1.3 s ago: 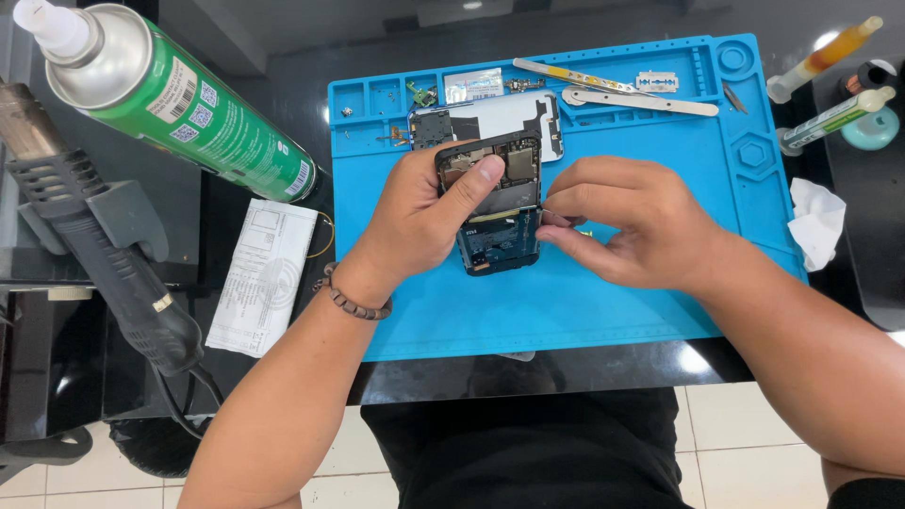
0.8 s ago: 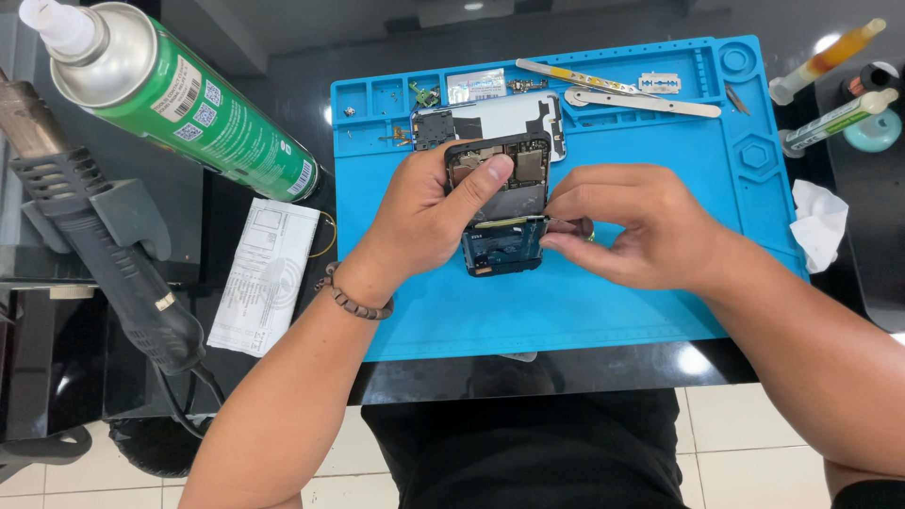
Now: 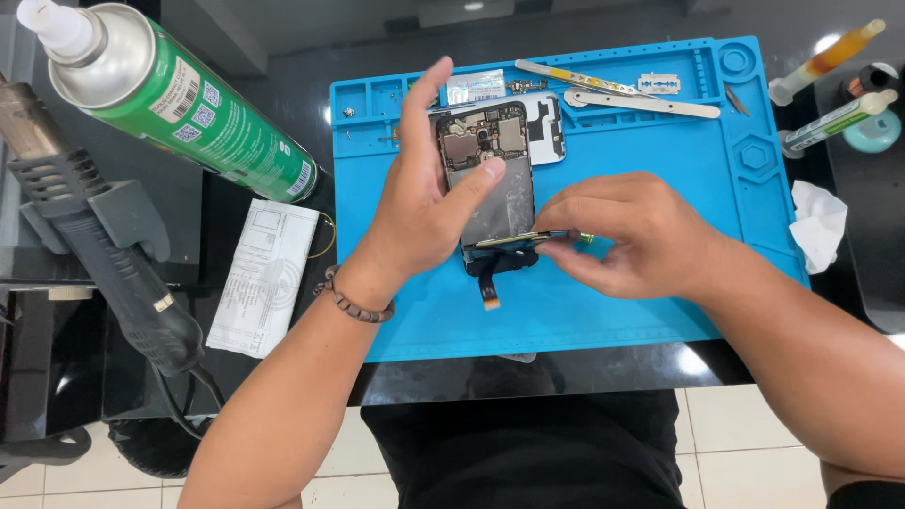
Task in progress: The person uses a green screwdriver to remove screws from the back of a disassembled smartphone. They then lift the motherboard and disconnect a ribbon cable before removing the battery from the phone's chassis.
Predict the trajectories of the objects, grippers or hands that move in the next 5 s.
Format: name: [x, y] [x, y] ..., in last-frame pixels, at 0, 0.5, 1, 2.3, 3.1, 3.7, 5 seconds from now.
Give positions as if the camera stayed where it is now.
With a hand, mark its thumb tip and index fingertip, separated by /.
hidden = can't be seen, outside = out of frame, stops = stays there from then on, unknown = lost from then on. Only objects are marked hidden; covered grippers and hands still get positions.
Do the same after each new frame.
black phone battery: [503, 246] [499, 225] [496, 221] [484, 181] [466, 147] [486, 157] [553, 192]
thin metal pry pick: hidden hidden [593, 165] hidden [600, 188] [607, 194] hidden
left hand: [494, 162]/[451, 70] [504, 209]/[502, 204] [506, 204]/[501, 199] [477, 155]/[472, 158] [453, 128]/[451, 135] [465, 141]/[472, 143] [489, 183]/[504, 163]
right hand: [540, 251]/[540, 235] [545, 223]/[546, 217] [582, 174]/[581, 151] [534, 329]/[527, 311] [590, 194]/[578, 178] [545, 217]/[553, 137] [580, 196]/[561, 175]

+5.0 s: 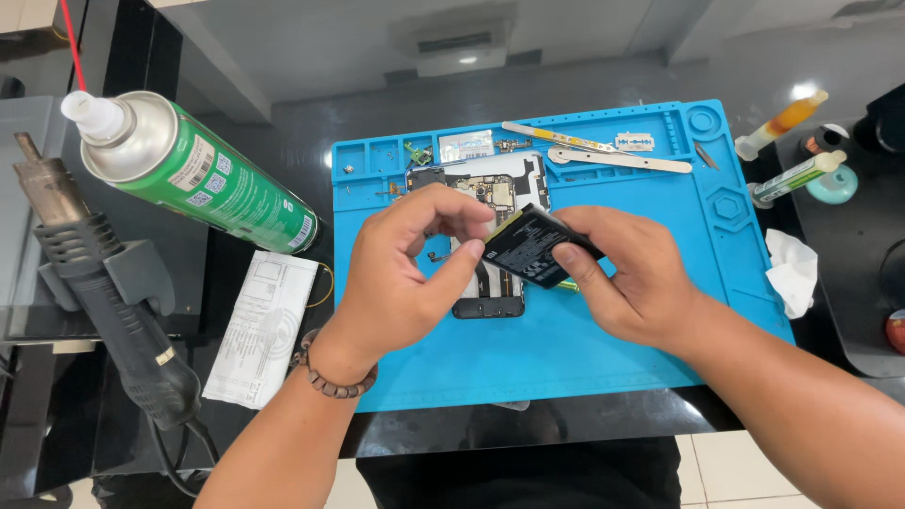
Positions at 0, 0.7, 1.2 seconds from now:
black phone battery: [537, 246] [542, 274] [536, 275]
left hand: [476, 242]/[489, 224] [493, 267]/[509, 249] [482, 264]/[510, 239]
right hand: [562, 251]/[545, 230] [559, 263]/[543, 247] [553, 262]/[538, 249]

